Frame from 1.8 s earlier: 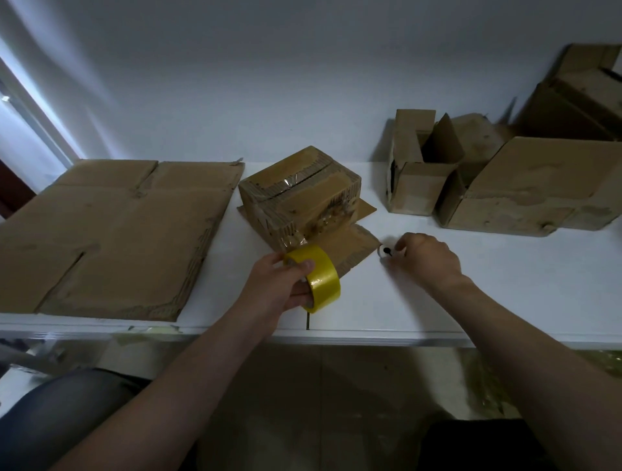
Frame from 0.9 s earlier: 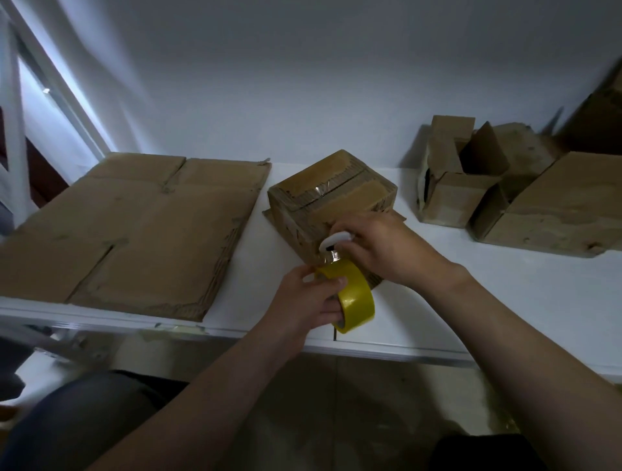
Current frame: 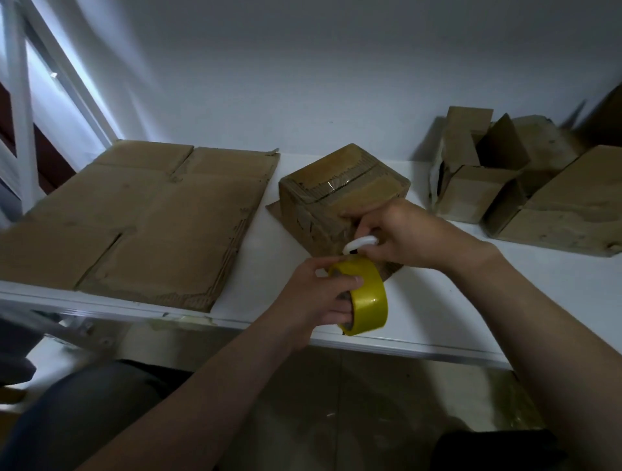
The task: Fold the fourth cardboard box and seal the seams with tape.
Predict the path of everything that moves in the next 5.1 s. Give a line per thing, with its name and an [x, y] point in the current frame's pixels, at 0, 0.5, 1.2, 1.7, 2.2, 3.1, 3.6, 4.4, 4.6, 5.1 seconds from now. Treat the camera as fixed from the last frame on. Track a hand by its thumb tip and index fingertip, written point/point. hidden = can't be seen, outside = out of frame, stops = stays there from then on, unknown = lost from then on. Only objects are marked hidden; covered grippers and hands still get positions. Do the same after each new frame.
small taped cardboard box: [341, 197] [341, 197] [338, 198] [340, 199] [343, 199] [358, 199] [319, 196] [351, 201] [343, 206] [343, 219]
yellow tape roll: [360, 294] [342, 303] [276, 249] [290, 253] [291, 253] [300, 209] [307, 246] [285, 208] [274, 214] [285, 232]
small white cutter: [361, 244] [376, 249] [428, 293] stops
left hand: [363, 277]/[343, 258] [342, 283]/[324, 267] [294, 226]/[261, 215] [290, 234]/[269, 221] [299, 228]/[271, 217] [314, 194]/[281, 177] [329, 234]/[289, 207] [304, 190]/[268, 173] [289, 195]/[256, 176] [303, 206]/[269, 178]
right hand: [360, 251]/[361, 250] [377, 257]/[378, 254] [330, 224]/[320, 205] [335, 244]/[325, 199] [318, 229]/[323, 204] [393, 203]/[395, 181] [402, 165]/[390, 161] [378, 210]/[392, 192] [368, 219]/[381, 206] [303, 229]/[326, 170]

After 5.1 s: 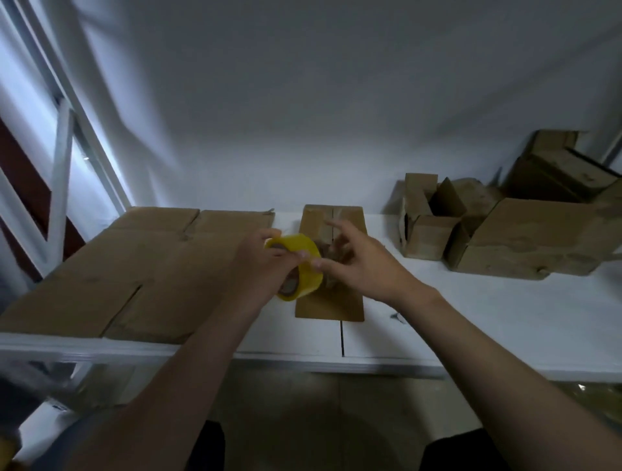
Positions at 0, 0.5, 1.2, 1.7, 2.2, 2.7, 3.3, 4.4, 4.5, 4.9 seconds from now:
yellow tape roll: [295, 267] [330, 236] [367, 223] [396, 256] [400, 269] [397, 271] [405, 247] [392, 250] stops
left hand: [309, 247]/[282, 229] [302, 207]/[299, 213] [321, 197]/[329, 200] [305, 195]/[308, 200] [294, 208]/[298, 210] [297, 209]/[301, 210] [288, 217]/[291, 230] [282, 237]/[283, 240] [286, 241]/[288, 243] [294, 242]/[299, 242]
right hand: [311, 262]/[323, 222] [333, 255]/[337, 214] [364, 218]/[362, 181] [378, 254]/[371, 210] [389, 276]/[395, 244] [377, 266]/[375, 245] [388, 254]/[386, 231] [383, 258]/[376, 241] stops

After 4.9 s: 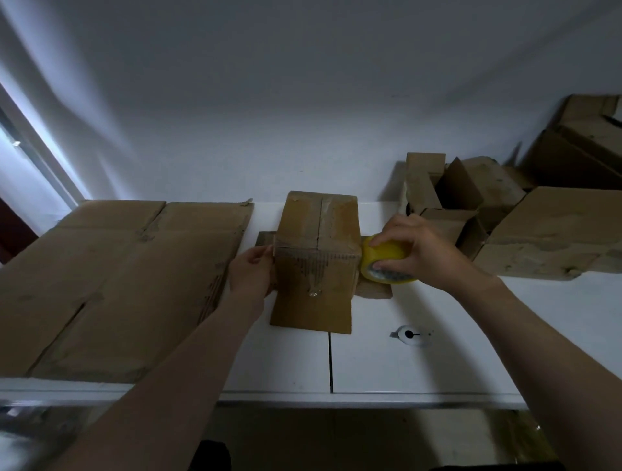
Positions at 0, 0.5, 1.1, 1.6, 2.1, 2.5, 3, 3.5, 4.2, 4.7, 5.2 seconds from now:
small taped cardboard box: [316, 249] [308, 268] [300, 264] [304, 267] [302, 267] [305, 268] [302, 267] stops
yellow tape roll: [389, 260] [388, 276] [385, 277] [383, 280] [382, 281] [381, 284] [373, 294] [373, 294] [373, 294] [373, 294] [377, 287]
left hand: [270, 247]/[277, 246] [264, 269]/[240, 264] [369, 289]/[350, 260] [319, 276]/[297, 242] [262, 254]/[259, 272] [288, 251]/[268, 227] [311, 274]/[260, 219] [262, 278]/[253, 274] [267, 276]/[264, 280] [273, 277]/[259, 263] [327, 262]/[290, 255]
right hand: [375, 268]/[369, 246] [376, 285]/[370, 260] [369, 285]/[363, 260] [369, 284]/[364, 259] [370, 285]/[364, 262] [367, 284]/[364, 260] [308, 274]/[311, 244] [314, 280]/[311, 243] [313, 279]/[311, 246] [314, 286]/[309, 237] [376, 294]/[378, 258]

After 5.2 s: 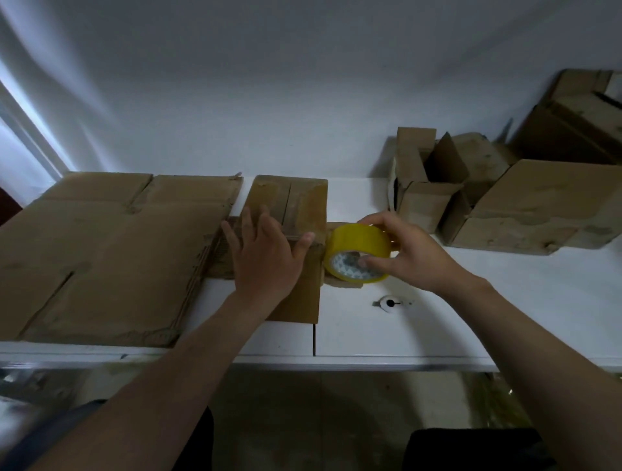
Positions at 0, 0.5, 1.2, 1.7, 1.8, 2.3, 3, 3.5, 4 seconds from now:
small taped cardboard box: [284, 237] [291, 233] [291, 234] [290, 232] [287, 230] [288, 226] [303, 216] stops
yellow tape roll: [357, 253] [365, 258] [364, 259] [353, 254] [347, 254] [360, 263] [324, 269] [320, 284] [329, 284]
left hand: [311, 232]/[275, 225] [311, 229]/[286, 229] [324, 242]/[279, 223] [298, 239]/[285, 225] [292, 236]/[292, 218] [331, 237]/[309, 233] [311, 239]/[301, 226] [294, 232]/[298, 215] [330, 266]/[305, 256]
right hand: [358, 262]/[360, 227] [352, 256]/[349, 233] [350, 256]/[344, 228] [338, 257]/[326, 229] [333, 258]/[324, 225] [359, 272]/[364, 245] [320, 283]/[332, 253] [310, 300]/[325, 264] [372, 263]/[366, 259]

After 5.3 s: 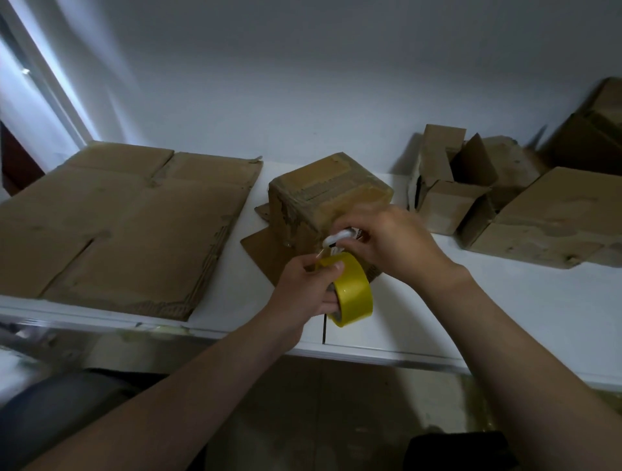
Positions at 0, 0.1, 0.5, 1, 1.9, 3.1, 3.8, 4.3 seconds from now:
small taped cardboard box: [327, 206] [327, 206] [327, 206] [327, 206] [324, 208] [315, 219] [312, 213] [322, 209]
yellow tape roll: [346, 288] [347, 289] [340, 299] [330, 299] [281, 276] [297, 257] [294, 224] [285, 217]
small white cutter: [341, 237] [338, 240] [368, 237] [390, 279] hidden [397, 264] stops
left hand: [343, 264]/[327, 256] [341, 262]/[326, 255] [342, 268]/[325, 256] [335, 270]/[319, 255] [289, 250]/[271, 231] [305, 236]/[287, 212] [308, 197]/[280, 180] [302, 195]/[274, 178]
right hand: [337, 242]/[333, 234] [335, 245]/[331, 240] [370, 240]/[362, 236] [390, 275]/[384, 270] [312, 231]/[312, 198] [342, 214]/[332, 203] [337, 180]/[347, 181] [365, 188]/[372, 178]

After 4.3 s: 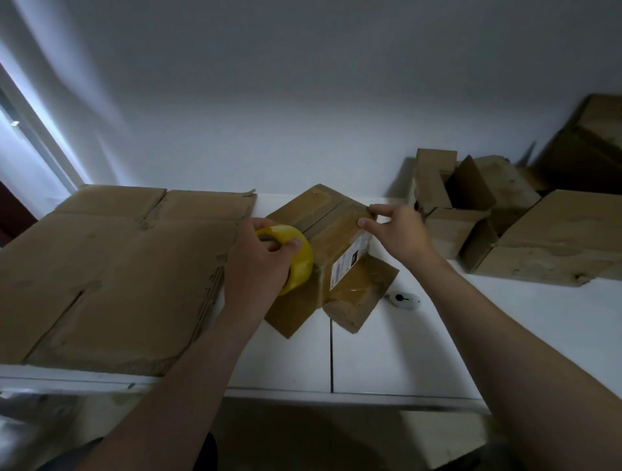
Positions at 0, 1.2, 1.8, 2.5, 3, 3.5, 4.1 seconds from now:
small taped cardboard box: [321, 243] [331, 231] stops
yellow tape roll: [283, 258] [315, 305] [322, 294] [322, 301] [342, 297] [352, 290] [393, 287]
left hand: [299, 235]/[269, 220] [329, 290]/[323, 251] [326, 273]/[315, 262] [313, 255]/[314, 257] [334, 250]/[337, 251] [352, 268]/[329, 245] [409, 291]/[386, 240]
right hand: [362, 219]/[369, 208] [325, 256]/[324, 262] [335, 245]/[337, 251] [326, 256]/[328, 227] [347, 261]/[343, 252] [351, 254]/[349, 255] [406, 265]/[425, 243]

